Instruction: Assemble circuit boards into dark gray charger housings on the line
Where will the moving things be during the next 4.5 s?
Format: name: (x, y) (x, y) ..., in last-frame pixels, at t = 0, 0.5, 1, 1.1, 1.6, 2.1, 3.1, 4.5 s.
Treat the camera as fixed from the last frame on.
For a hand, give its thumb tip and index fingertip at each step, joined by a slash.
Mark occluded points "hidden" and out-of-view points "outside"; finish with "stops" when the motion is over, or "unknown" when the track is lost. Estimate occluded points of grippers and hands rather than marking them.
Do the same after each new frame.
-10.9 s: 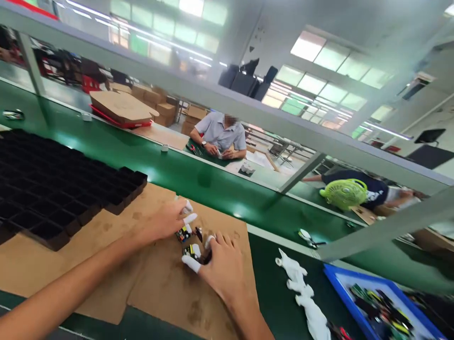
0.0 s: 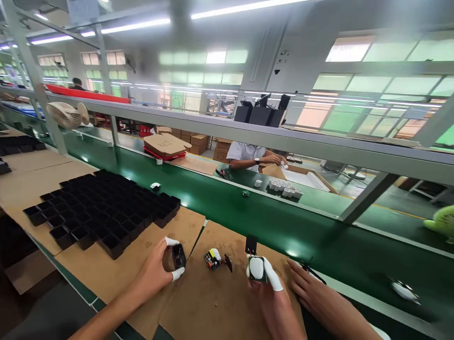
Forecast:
green circuit board with white pad and wired plug cap: hidden (263, 277) (257, 303) (254, 312) (241, 292) (237, 290) (237, 292) (230, 281)
dark gray charger housing: (177, 257) (237, 275) (231, 286) (230, 287) (226, 289) (226, 288) (233, 291) (229, 280)
left hand: (179, 265)/(180, 248) (232, 293)/(238, 262) (226, 304)/(232, 267) (227, 303)/(233, 267) (228, 307)/(239, 271) (227, 310)/(239, 272) (233, 316)/(237, 271) (227, 298)/(234, 266)

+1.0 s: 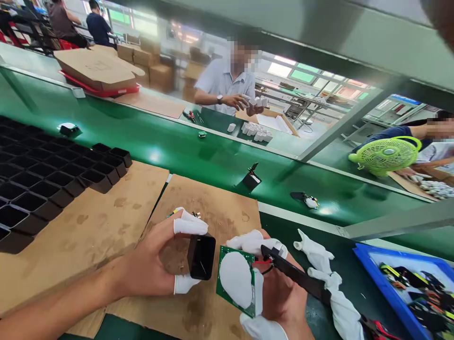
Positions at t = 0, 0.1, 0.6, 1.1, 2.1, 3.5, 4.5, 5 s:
green circuit board with white pad and wired plug cap: (237, 279) (233, 292) (215, 279) (210, 274) (210, 267) (201, 254) hidden hidden
dark gray charger housing: (202, 257) (202, 259) (196, 266) (195, 265) (206, 265) (200, 253) (206, 234) (211, 236)
left hand: (197, 276)/(205, 235) (198, 275)/(205, 236) (199, 281)/(213, 244) (198, 284)/(214, 246) (205, 289)/(210, 242) (198, 269)/(207, 236) (203, 253)/(193, 222) (204, 255)/(199, 233)
right hand: (234, 320)/(241, 254) (231, 330)/(233, 260) (207, 318)/(223, 253) (199, 307)/(216, 257) (215, 249)/(219, 232) (195, 268)/(207, 232) (218, 234)/(210, 228) (219, 236)/(210, 223)

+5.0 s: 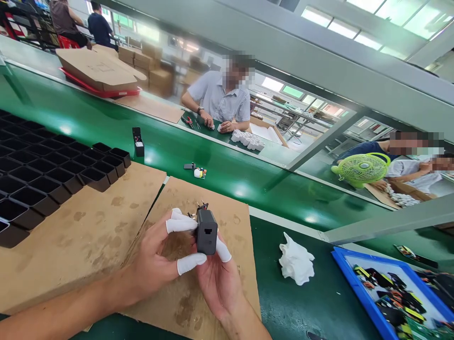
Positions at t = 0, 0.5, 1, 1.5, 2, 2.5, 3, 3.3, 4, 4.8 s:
dark gray charger housing: (206, 232) (206, 230) (215, 221) (228, 222) (211, 217) (221, 216) (227, 222) (248, 225) (249, 225) (217, 235)
green circuit board with white pad and wired plug cap: (173, 213) (173, 213) (173, 213) (173, 213) (177, 222) (177, 223) (176, 226) (174, 227) (176, 226) hidden
left hand: (199, 250)/(196, 229) (198, 247)/(197, 229) (194, 238)/(190, 211) (192, 237)/(193, 216) (182, 228)/(183, 216) (180, 225)/(183, 216) (180, 226)/(182, 217) (180, 227)/(179, 221) (180, 227)/(182, 217) (192, 237)/(193, 229)
right hand: (214, 232)/(205, 221) (216, 230)/(210, 222) (226, 224)/(219, 216) (236, 224)/(229, 215) (212, 229)/(215, 215) (219, 231)/(220, 217) (233, 227)/(234, 218) (256, 227)/(248, 220) (257, 229)/(244, 221) (220, 227)/(214, 217)

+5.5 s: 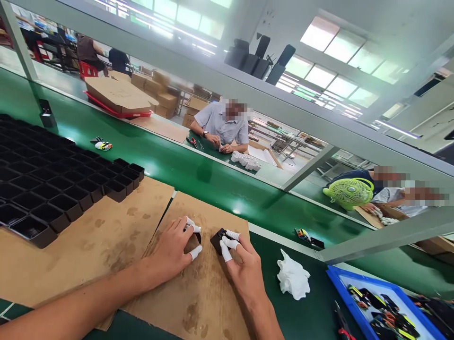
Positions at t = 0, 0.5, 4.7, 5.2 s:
dark gray charger housing: (219, 242) (219, 241) (208, 248) (215, 253)
left hand: (194, 243)/(195, 236) (189, 241)/(191, 235) (201, 236)/(187, 231) unknown
right hand: (223, 244)/(217, 240) (223, 242)/(220, 245) (213, 247)/(207, 248) (221, 249)/(208, 249)

